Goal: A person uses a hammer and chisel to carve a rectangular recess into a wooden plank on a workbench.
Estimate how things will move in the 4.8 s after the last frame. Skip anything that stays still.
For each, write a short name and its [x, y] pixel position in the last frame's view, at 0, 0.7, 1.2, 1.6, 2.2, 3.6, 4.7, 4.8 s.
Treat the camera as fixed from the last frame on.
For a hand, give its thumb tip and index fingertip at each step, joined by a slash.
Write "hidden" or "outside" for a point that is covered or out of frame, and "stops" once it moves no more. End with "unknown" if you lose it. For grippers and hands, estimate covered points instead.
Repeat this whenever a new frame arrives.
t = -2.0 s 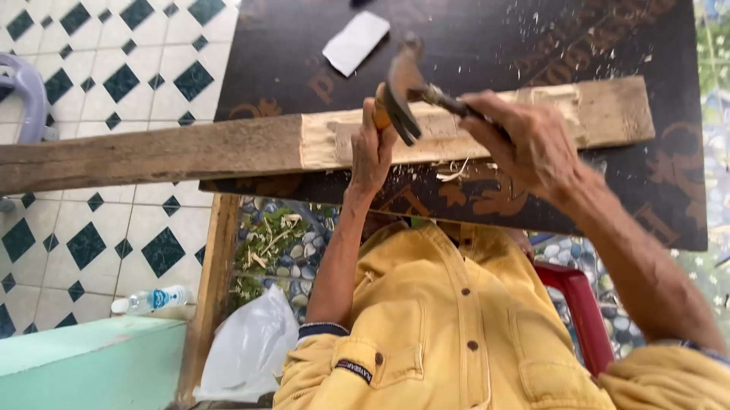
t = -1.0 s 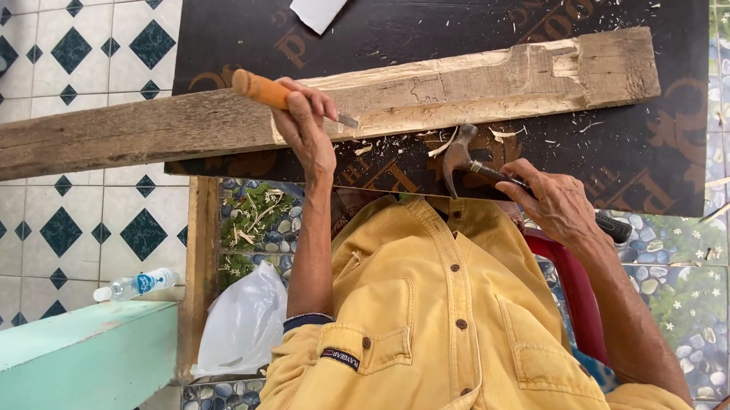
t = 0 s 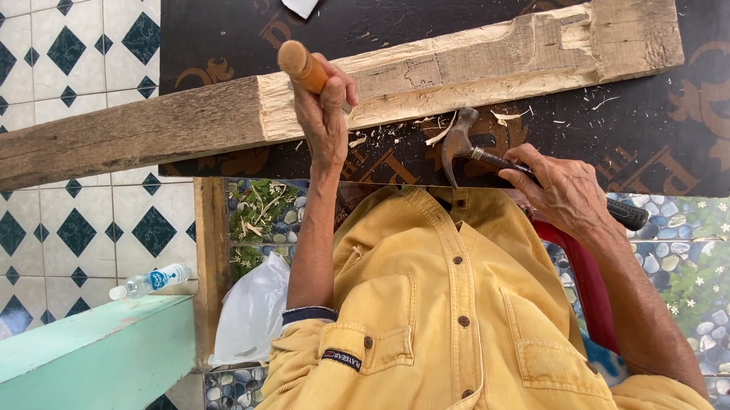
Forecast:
claw hammer with black handle: [511, 166] [510, 96] [386, 40] [457, 90] [530, 163] [537, 154] [472, 16] [442, 45]
chisel with orange wooden handle: [318, 82] [311, 79] [337, 71] [329, 73] [347, 72] [311, 81] [341, 70] [339, 68]
left hand: [335, 81]/[338, 76] [324, 78]/[329, 64] [355, 77]/[357, 70] [344, 74]/[344, 65] [356, 76]/[354, 72] [326, 79]/[326, 67] [356, 75]/[315, 49] [352, 79]/[323, 44]
right hand: [504, 175]/[513, 164] [518, 111]/[524, 93] [399, 52]/[383, 27] [465, 111]/[457, 102] [531, 173]/[530, 154] [522, 154]/[536, 139] [457, 21]/[432, 18] [435, 59]/[416, 21]

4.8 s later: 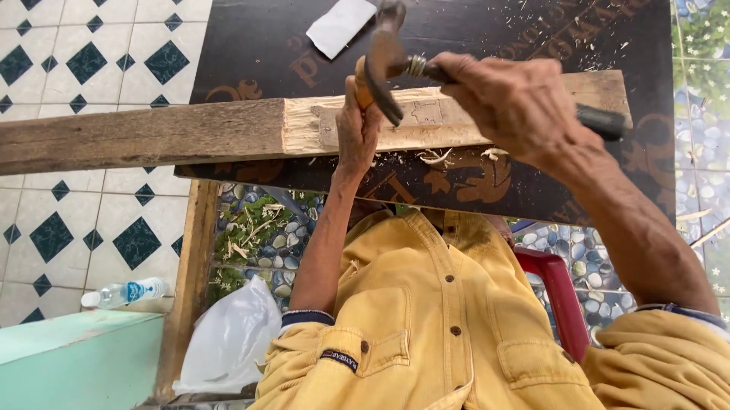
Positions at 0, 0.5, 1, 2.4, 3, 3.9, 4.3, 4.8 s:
claw hammer with black handle: [459, 77] [454, 63] [472, 109] [468, 85] [504, 62] [511, 198] stops
chisel with orange wooden handle: [364, 95] [362, 99] [341, 89] [378, 104] [371, 98] [318, 105] [335, 99] [337, 100]
left hand: [374, 105]/[354, 74] [372, 111]/[351, 78] [352, 94]/[357, 88] [389, 100]/[375, 69] [385, 106]/[364, 74] [321, 103]/[329, 102] [344, 102]/[347, 94] [349, 102]/[351, 97]
right hand: [452, 86]/[439, 58] [446, 67]/[433, 40] [472, 118]/[467, 109] [455, 93]/[449, 72] [513, 37]/[496, 63] [501, 203]/[501, 190] stops

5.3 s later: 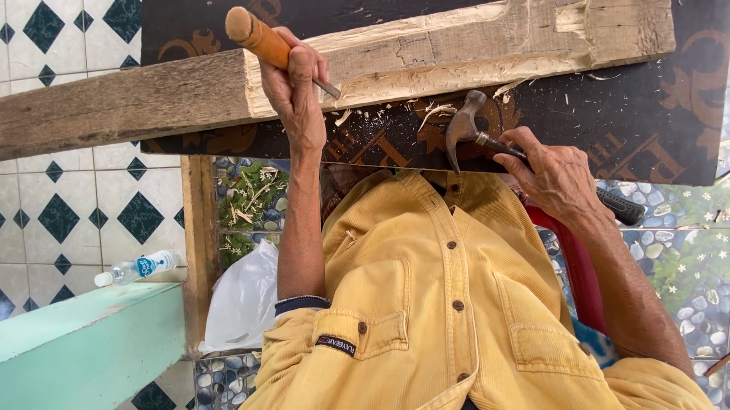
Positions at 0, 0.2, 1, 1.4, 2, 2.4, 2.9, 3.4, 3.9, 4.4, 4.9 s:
claw hammer with black handle: [514, 154] [513, 152] [388, 18] [395, 28] [513, 158] stops
chisel with orange wooden handle: [285, 58] [290, 55] [315, 61] [331, 53] [258, 70] [263, 74] [321, 108] [327, 111] [333, 112] [377, 99] [451, 106]
left hand: [299, 56]/[305, 53] [307, 53]/[311, 44] [329, 61]/[324, 32] [346, 56]/[349, 55] [255, 63]/[265, 57] [263, 69]/[274, 67] [350, 94]/[341, 88] [342, 107]/[342, 96] [347, 95]/[339, 98] [407, 100]/[401, 96] [488, 122]/[483, 94]
right hand: [501, 159]/[506, 141] [499, 158]/[505, 141] [375, 33]/[371, 12] [387, 41]/[382, 23] [500, 163]/[501, 150] [495, 163]/[503, 147] stops

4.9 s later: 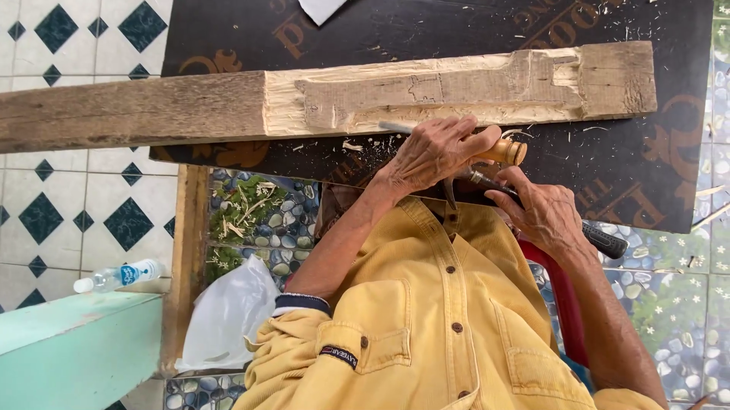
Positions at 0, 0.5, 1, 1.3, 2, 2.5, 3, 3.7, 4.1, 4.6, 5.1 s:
chisel with orange wooden handle: [459, 140] [444, 131] [435, 138] [433, 147] [424, 160] [440, 155] [444, 142] [451, 133] [453, 120] [450, 134] [445, 147]
left hand: [492, 158]/[489, 132] [476, 138]/[476, 121] [469, 149]/[460, 131] [471, 164]/[459, 143] [462, 177]/[447, 158] [478, 171]/[462, 149] [477, 158]/[462, 140] [479, 142]/[469, 123] [493, 138]/[490, 105] [497, 150]/[488, 120] [486, 156]/[473, 142]

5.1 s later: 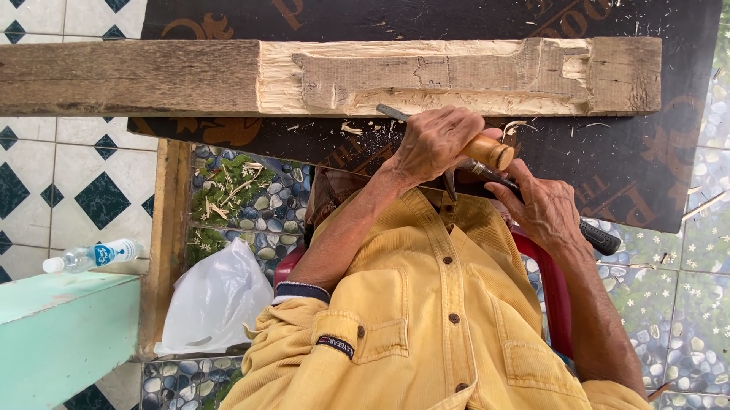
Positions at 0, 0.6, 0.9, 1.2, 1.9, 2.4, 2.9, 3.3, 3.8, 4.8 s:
claw hammer with black handle: [510, 187] [571, 174] [562, 175] [563, 176] [532, 161] [549, 164] [565, 158] [583, 155] [543, 150] [579, 158]
chisel with orange wooden handle: [449, 136] [448, 123] [448, 122] [448, 119] [443, 111] [438, 106] [438, 108] stops
left hand: [491, 148]/[478, 132] [491, 125]/[471, 121] [490, 121]/[471, 118] [490, 120]/[473, 115] [484, 106]/[464, 108] [474, 101]/[459, 97] [466, 102]/[462, 93] [487, 108]/[476, 88] [485, 106]/[468, 105] [491, 117]/[476, 86]
right hand: [493, 189]/[507, 177] [555, 181]/[551, 170] [555, 185]/[546, 174] [556, 187]/[547, 175] [526, 174]/[527, 154] [545, 172]/[534, 176] [557, 169]/[551, 165] [575, 171]/[569, 165] [543, 162]/[533, 154] [581, 166]/[570, 159]

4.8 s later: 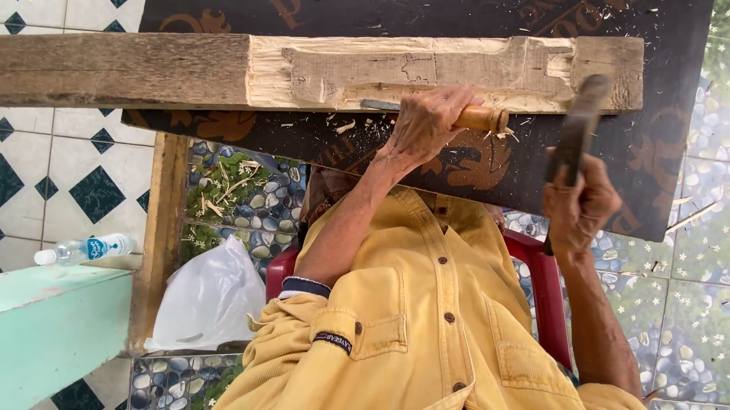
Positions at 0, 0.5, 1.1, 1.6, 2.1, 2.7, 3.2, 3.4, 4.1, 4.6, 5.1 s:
claw hammer with black handle: [570, 163] [560, 162] [531, 168] [541, 172] [548, 133] [564, 168] [571, 172] [570, 171] [589, 159] [593, 160] [599, 160]
chisel with orange wooden handle: [438, 114] [439, 107] [441, 109] [441, 114] [373, 83] [125, 72] [125, 66] [125, 66] [226, 82] [528, 154] [537, 138]
long carved wooden plank: [250, 71] [250, 71] [250, 71] [250, 71] [250, 71] [248, 73] [245, 77] [243, 78] [342, 83] [349, 81] [349, 81]
left hand: [487, 120]/[473, 90] [490, 113]/[467, 100] [477, 114]/[467, 106] [472, 110]/[464, 102] [433, 88]/[398, 84] [181, 58]/[143, 37] [167, 36]/[135, 50] [158, 35]/[133, 44] [253, 63]/[237, 52] [571, 160]/[570, 155] [572, 149]/[587, 131]
right hand: [572, 171]/[562, 164] [558, 169]/[547, 155] [529, 167]/[511, 163] [546, 168]/[523, 160] [545, 145]/[544, 131] [544, 166]/[556, 154] [550, 168]/[560, 156] [555, 167]/[563, 157] [575, 157]/[586, 149] [572, 161]/[583, 151] [581, 155]/[589, 158]

